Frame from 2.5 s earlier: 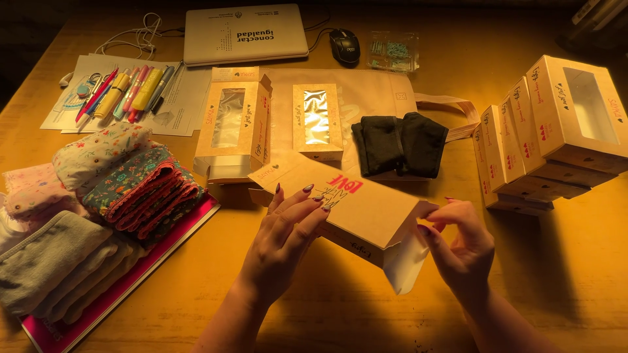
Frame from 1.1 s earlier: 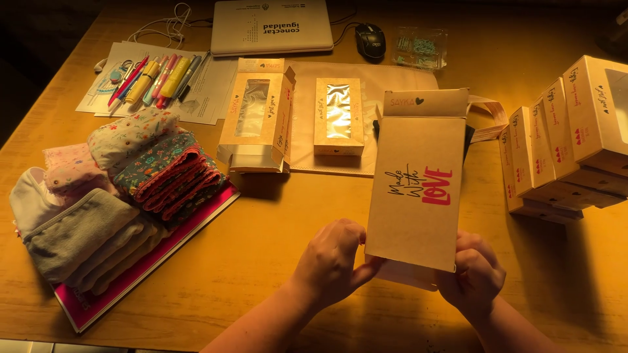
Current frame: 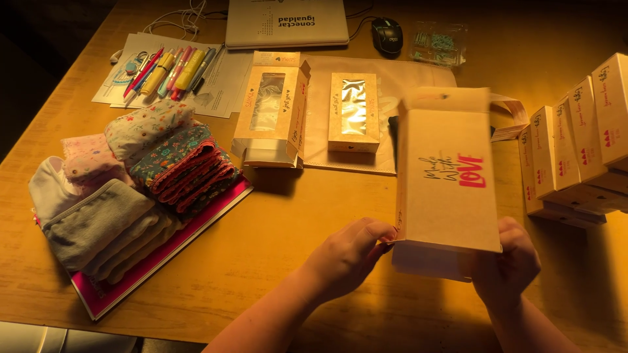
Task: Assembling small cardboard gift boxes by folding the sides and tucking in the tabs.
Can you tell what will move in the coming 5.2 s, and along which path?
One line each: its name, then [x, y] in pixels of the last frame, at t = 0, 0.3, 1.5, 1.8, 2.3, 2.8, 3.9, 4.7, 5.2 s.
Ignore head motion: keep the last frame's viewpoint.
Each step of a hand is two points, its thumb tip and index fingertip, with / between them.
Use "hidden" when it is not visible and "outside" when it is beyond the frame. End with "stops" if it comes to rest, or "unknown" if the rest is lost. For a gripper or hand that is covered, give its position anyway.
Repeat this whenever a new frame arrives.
cardboard gift box with window: [446, 181] [417, 199] [409, 207] [412, 204] [412, 249] [413, 226] [286, 102] [268, 96] [268, 96]
cardboard gift box with window: [353, 110] [353, 110] [353, 110] [353, 110] [353, 110] [353, 110] [353, 110] [345, 113] [375, 191]
left hand: [385, 244]/[390, 236] [389, 273]/[392, 240] [381, 232]/[394, 233] [385, 234]/[396, 225] [374, 233]/[380, 234] [384, 232]/[383, 207] [334, 215]/[331, 208] [316, 201]/[317, 194] [359, 218]/[348, 197]
right hand: [478, 235]/[494, 260] [459, 255]/[471, 274] [424, 242]/[422, 213] [431, 242]/[425, 220] [448, 225]/[418, 207] [439, 229]/[425, 216] [313, 109]/[319, 109] [327, 136]/[349, 92] [372, 258]/[393, 223]

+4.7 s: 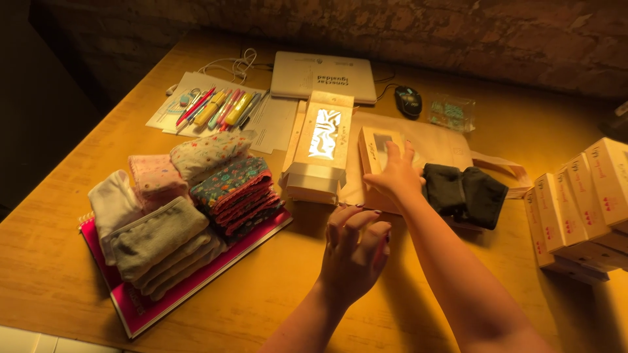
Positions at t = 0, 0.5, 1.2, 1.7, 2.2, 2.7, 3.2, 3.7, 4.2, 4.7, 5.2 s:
cardboard gift box with window: [385, 162] [426, 230] [460, 253] [457, 252] [456, 250] [454, 250] [451, 258] [444, 258] [439, 271] [441, 280] [451, 250]
left hand: [381, 234]/[385, 227] [415, 253]/[398, 234] [416, 248]/[422, 240] [411, 249]/[417, 240] [408, 250]/[417, 234] [406, 247]/[418, 236] [408, 253]/[422, 236] [386, 245]/[412, 230] [417, 268]/[418, 237] [413, 269]/[420, 262] [404, 246]/[395, 224]
right hand: [369, 180]/[388, 145] [417, 293]/[445, 260] [494, 270]/[494, 244] [496, 262]/[500, 242] [495, 262]/[498, 240] [495, 259]/[494, 241] [478, 272]/[482, 246] [478, 278]/[481, 247] [469, 282]/[472, 261] [465, 288]/[466, 265] [481, 274]/[495, 255]

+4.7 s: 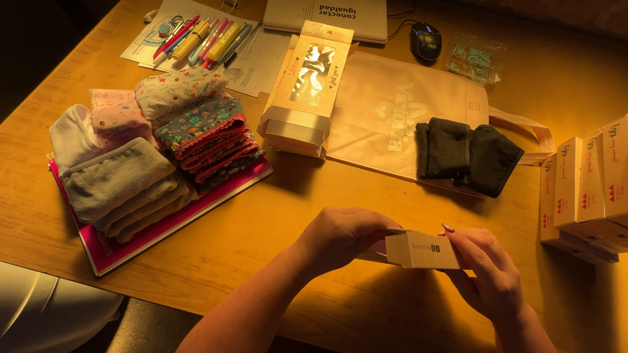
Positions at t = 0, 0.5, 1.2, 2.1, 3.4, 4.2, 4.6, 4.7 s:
cardboard gift box with window: [417, 250] [433, 219] [411, 256] [419, 266] [431, 225] [429, 218] stops
left hand: [388, 236]/[396, 229] [375, 211]/[368, 185] [373, 221]/[376, 226] [362, 200]/[381, 201] [389, 245]/[383, 214] [413, 242]/[412, 234] [399, 236]/[401, 229] [402, 244]/[403, 232]
right hand: [445, 260]/[450, 236] [468, 246]/[486, 227] [456, 269]/[445, 238] [466, 278]/[452, 244] [467, 244]/[486, 231] [462, 238]/[474, 229] [472, 238]/[473, 236] [468, 239]/[471, 233]

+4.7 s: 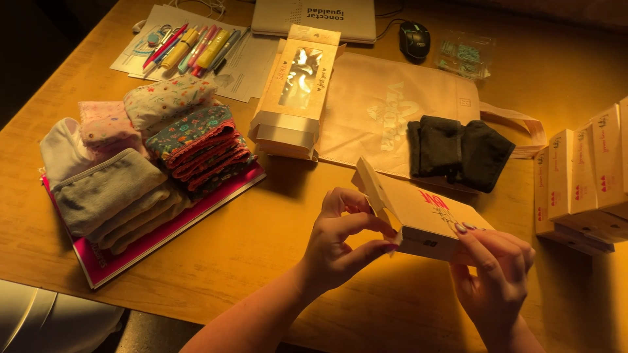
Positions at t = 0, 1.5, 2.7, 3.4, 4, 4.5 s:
cardboard gift box with window: [424, 218] [385, 220] [373, 217] [384, 223] [393, 218] [411, 215]
left hand: [391, 246]/[393, 233] [387, 239]/[416, 213] [388, 233]/[416, 217] [392, 235]/[423, 228] [403, 279]/[425, 231] [384, 234]/[404, 225]
right hand: [460, 237]/[461, 232] [433, 267]/[425, 242] [435, 261]/[447, 231] [434, 270]/[447, 253] [435, 273]/[457, 255] [455, 285]/[459, 270]

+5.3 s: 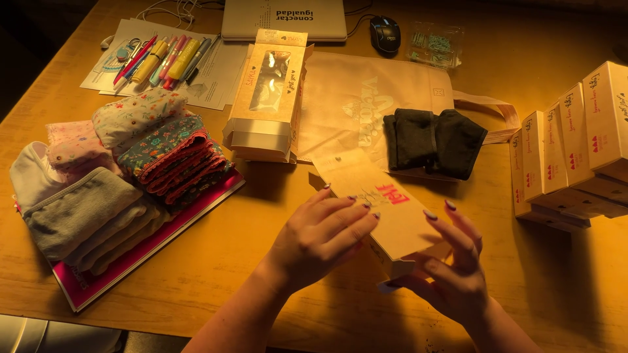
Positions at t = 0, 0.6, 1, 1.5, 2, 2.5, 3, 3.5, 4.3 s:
cardboard gift box with window: [381, 214] [381, 214] [381, 217] [418, 197] [433, 192] [436, 186] [423, 192] [405, 188] [422, 180]
left hand: [364, 237]/[373, 220] [353, 224]/[370, 217] [359, 232]/[376, 226] [410, 289]/[393, 240] [389, 256]/[395, 229] [368, 242]/[365, 245] [362, 246]/[352, 252] [374, 246]/[361, 246] [388, 267]/[384, 258]
right hand: [396, 280]/[420, 267] [446, 251]/[449, 245] [435, 239]/[424, 232] [449, 246]/[456, 266] [464, 243]/[464, 264] [468, 242]/[475, 267] [448, 251]/[458, 273] [448, 247]/[450, 221] [454, 247]/[450, 231]

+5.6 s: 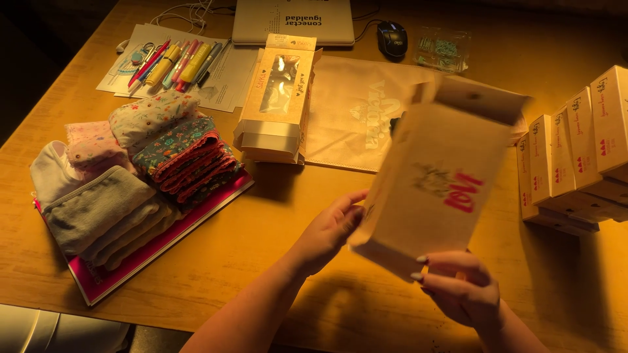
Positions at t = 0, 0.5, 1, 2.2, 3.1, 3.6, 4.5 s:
cardboard gift box with window: [437, 181] [396, 176] [397, 236] [383, 169] [271, 71] stops
cardboard gift box with window: [611, 122] [611, 122] [611, 122] [611, 122] [611, 122] outside [556, 125]
left hand: [360, 212]/[378, 194] [366, 223]/[351, 194] [353, 209]/[363, 193] [284, 197]/[295, 200] [333, 236]/[334, 239] [342, 229]/[340, 229] [334, 201]/[336, 187]
right hand: [427, 284]/[424, 280] [462, 269]/[433, 250] [430, 246]/[419, 225] [405, 189]/[407, 176] [318, 80]/[334, 78] [592, 132]/outside [528, 194]/[588, 157]

